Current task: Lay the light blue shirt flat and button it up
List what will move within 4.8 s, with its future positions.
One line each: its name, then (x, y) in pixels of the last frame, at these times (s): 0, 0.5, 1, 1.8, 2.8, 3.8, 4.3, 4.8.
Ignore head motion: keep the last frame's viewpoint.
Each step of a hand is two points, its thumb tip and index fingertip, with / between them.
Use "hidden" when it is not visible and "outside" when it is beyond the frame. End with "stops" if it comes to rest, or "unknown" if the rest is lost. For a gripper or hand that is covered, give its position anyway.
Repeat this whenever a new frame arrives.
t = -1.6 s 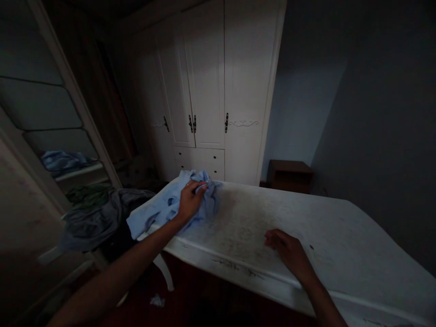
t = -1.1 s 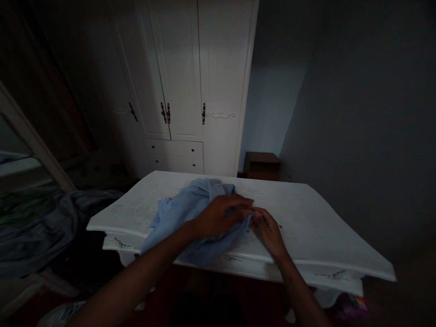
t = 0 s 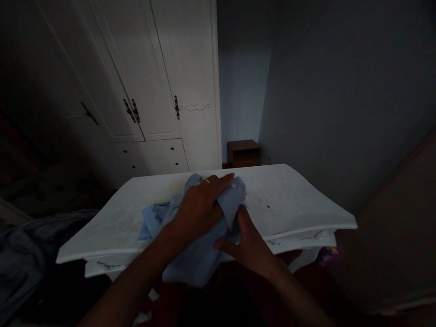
light blue shirt: (203, 238) (233, 227) (237, 225) (235, 233) (229, 240) (238, 209) (190, 173) (200, 217)
left hand: (219, 194)/(233, 174) (214, 245)/(208, 203) (199, 249)/(198, 209) (238, 194)/(237, 174) (231, 174)/(240, 178) (232, 163)/(227, 161) (143, 39)/(123, 28) (197, 162)/(185, 163)
right hand: (219, 238)/(226, 203) (273, 204)/(263, 188) (292, 181)/(279, 177) (246, 190)/(230, 185) (234, 202)/(231, 172) unknown

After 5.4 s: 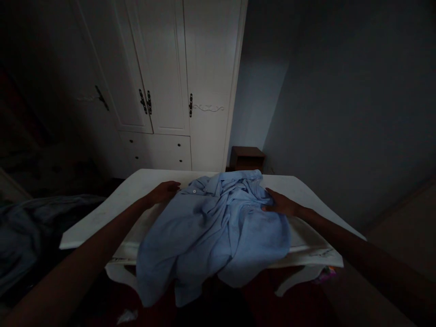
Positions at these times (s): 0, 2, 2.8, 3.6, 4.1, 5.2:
light blue shirt: (215, 227) (211, 207) (215, 199) (221, 206) (220, 192) (225, 195)
left hand: (180, 195)/(182, 188) (189, 169)/(183, 162) (193, 162)/(193, 165) (193, 188)/(185, 191) (167, 143)/(170, 150) (205, 181)/(201, 182)

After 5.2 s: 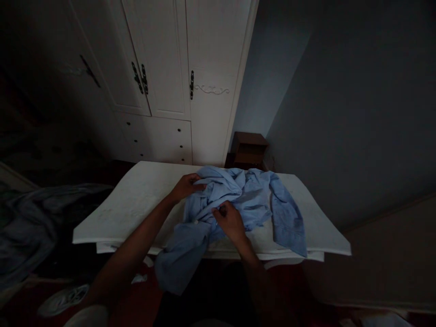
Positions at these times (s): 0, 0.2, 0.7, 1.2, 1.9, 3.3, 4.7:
light blue shirt: (225, 202) (224, 200) (222, 205) (220, 210) (208, 204) (203, 207) (193, 218)
left hand: (206, 187)/(201, 186) (194, 171)/(193, 172) (189, 177)/(191, 172) (191, 204)/(197, 198) (186, 118)/(184, 128) (130, 195)/(135, 198) (140, 231)/(148, 227)
right hand: (214, 210)/(216, 210) (235, 206)/(236, 206) (246, 205)/(244, 203) (243, 212)/(241, 212) (238, 211)/(238, 217) (254, 166)/(249, 161) (165, 224)/(162, 217)

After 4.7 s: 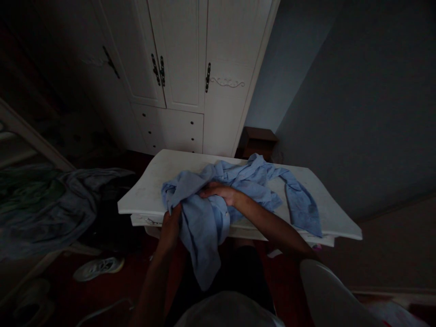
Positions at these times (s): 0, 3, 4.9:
light blue shirt: (221, 195) (225, 187) hidden
left hand: (178, 203)/(181, 201) (142, 178)/(139, 175) unknown
right hand: (202, 197)/(196, 192) (222, 205)/(225, 198) (272, 194)/(266, 187)

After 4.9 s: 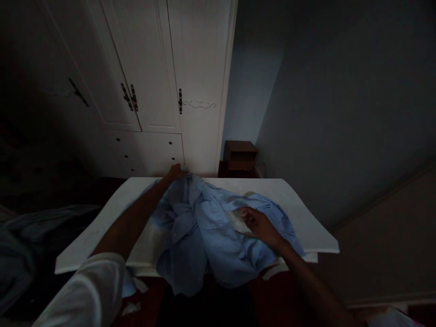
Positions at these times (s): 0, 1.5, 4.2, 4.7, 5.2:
right hand: (245, 218)/(238, 210) (223, 246)/(223, 244) (241, 209)/(241, 201) (244, 208)/(242, 199) (222, 220)/(222, 212)

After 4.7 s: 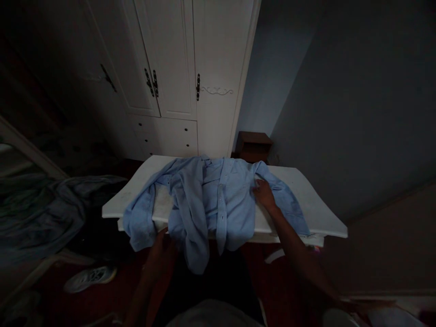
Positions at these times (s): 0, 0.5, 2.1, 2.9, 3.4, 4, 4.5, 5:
left hand: (177, 235)/(173, 231) (186, 238)/(184, 227) (164, 231)/(168, 224) (203, 162)/(202, 159) unknown
right hand: (254, 188)/(252, 181) (232, 196)/(233, 190) (236, 190)/(233, 188) (224, 171)/(228, 170) (224, 171)/(228, 167) (222, 170)/(225, 171) (222, 199)/(225, 206) (217, 241)/(225, 250)

